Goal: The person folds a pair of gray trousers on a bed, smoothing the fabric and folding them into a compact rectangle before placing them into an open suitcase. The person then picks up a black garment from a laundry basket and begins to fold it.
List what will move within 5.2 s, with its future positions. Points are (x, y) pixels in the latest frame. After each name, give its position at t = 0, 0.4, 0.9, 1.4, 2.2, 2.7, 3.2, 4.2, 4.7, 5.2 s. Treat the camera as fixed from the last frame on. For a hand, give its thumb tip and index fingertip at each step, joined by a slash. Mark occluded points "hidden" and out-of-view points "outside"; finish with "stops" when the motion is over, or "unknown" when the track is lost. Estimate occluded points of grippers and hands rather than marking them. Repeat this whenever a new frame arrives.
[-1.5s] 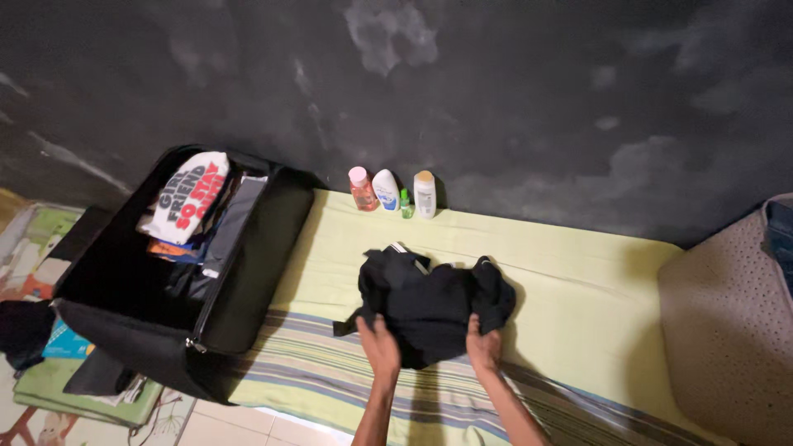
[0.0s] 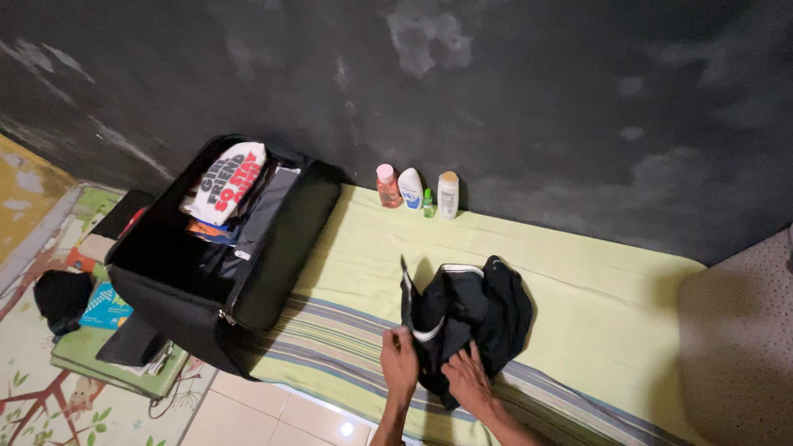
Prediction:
black garment: (468, 322) (463, 319) (450, 322) (437, 304) (451, 312) (444, 314) (441, 293) (457, 312) (441, 314) (446, 309)
left hand: (404, 329)/(406, 335) (412, 334)/(411, 324) (394, 318)/(391, 303) (372, 279)/(381, 269) (417, 354)/(424, 342) (378, 319)/(383, 315) (402, 302)/(385, 290) (403, 309)/(412, 313) (372, 308)/(370, 304) (403, 297)/(406, 302)
right hand: (449, 370)/(449, 375) (456, 329)/(458, 328) (456, 314)/(462, 302) (470, 307)/(462, 279) (442, 319)/(450, 296) (492, 313)/(489, 311) (490, 288)/(482, 281) (446, 323)/(450, 300) (470, 296)/(465, 300) (457, 288)/(465, 287)

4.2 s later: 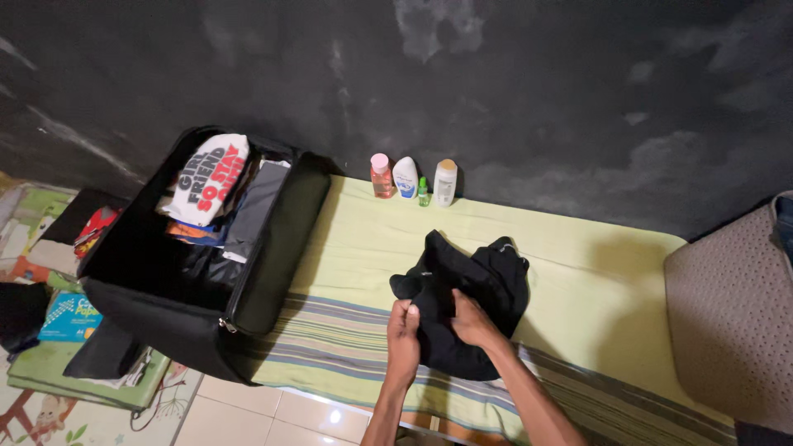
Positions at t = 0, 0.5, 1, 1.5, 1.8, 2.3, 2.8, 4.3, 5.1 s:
black garment: (463, 304) (449, 307) (456, 303) (455, 296) (450, 300) (446, 299) (446, 299) (437, 306) (435, 307)
left hand: (413, 305)/(422, 309) (379, 306)/(377, 302) (412, 293)/(414, 297) (399, 302)/(411, 300) (390, 295)/(396, 308) (441, 307)/(431, 304) (411, 300)/(417, 298) (391, 300)/(392, 300) (419, 320)/(413, 315)
right hand: (449, 314)/(452, 291) (475, 286)/(470, 290) (467, 281)/(472, 279) (440, 318)/(458, 323) (476, 297)/(473, 290) (473, 280)/(460, 282) (457, 295)/(478, 288) (476, 291)/(475, 293) (456, 291)/(467, 308)

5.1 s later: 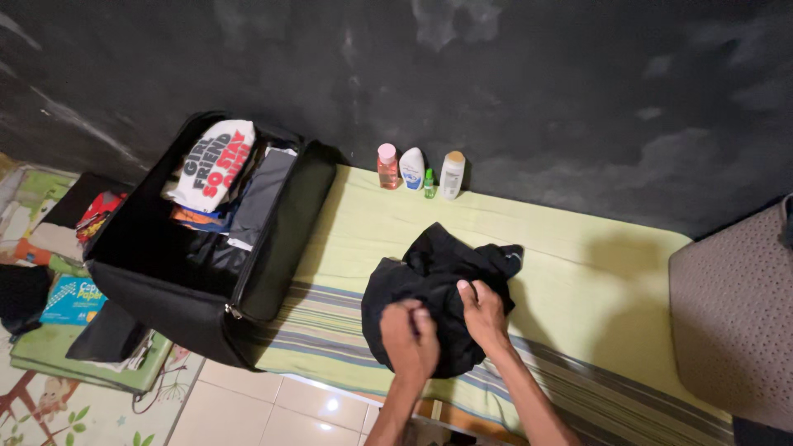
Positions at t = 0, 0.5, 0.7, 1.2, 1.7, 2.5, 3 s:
left hand: (424, 310)/(418, 306) (406, 299)/(415, 302) (404, 299)/(414, 299) (420, 296)/(404, 287) (418, 309)/(411, 314) (410, 307)/(410, 288) (417, 287)/(420, 287)
right hand: (461, 282)/(472, 300) (486, 272)/(479, 278) (473, 282)/(493, 279) (455, 293)/(458, 292) (472, 273)/(460, 278) (451, 297)/(457, 293) (440, 311)/(445, 298)

